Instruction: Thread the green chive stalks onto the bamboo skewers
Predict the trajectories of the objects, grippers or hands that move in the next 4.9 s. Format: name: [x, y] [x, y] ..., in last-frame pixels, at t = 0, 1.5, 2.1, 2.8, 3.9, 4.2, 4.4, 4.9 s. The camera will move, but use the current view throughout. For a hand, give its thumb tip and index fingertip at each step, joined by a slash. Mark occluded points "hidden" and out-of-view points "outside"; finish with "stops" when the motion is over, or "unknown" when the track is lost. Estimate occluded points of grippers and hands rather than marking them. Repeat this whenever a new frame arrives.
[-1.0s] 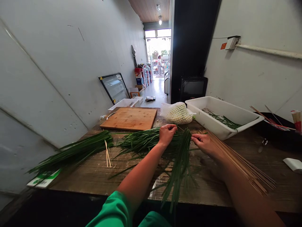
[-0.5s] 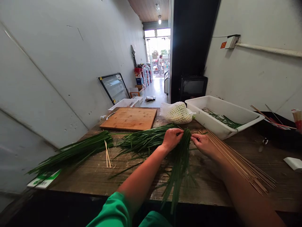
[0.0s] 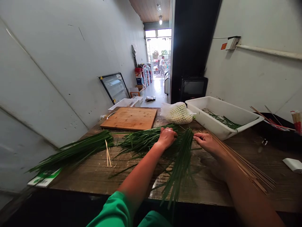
single green chive stalk: hidden [176, 127] [176, 126] [177, 127] [182, 133] hidden hidden hidden
left hand: [176, 138]/[177, 138] [176, 129]/[178, 128] [176, 127]/[178, 127] [176, 127]/[178, 128] [182, 133]/[184, 132] [178, 137]/[181, 134] [171, 134]/[176, 132] [172, 134]/[173, 136]

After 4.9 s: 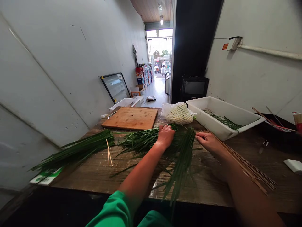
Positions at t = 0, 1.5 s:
single green chive stalk: [170, 127] [176, 125]
left hand: [173, 135]/[173, 136] [176, 127]/[178, 128]

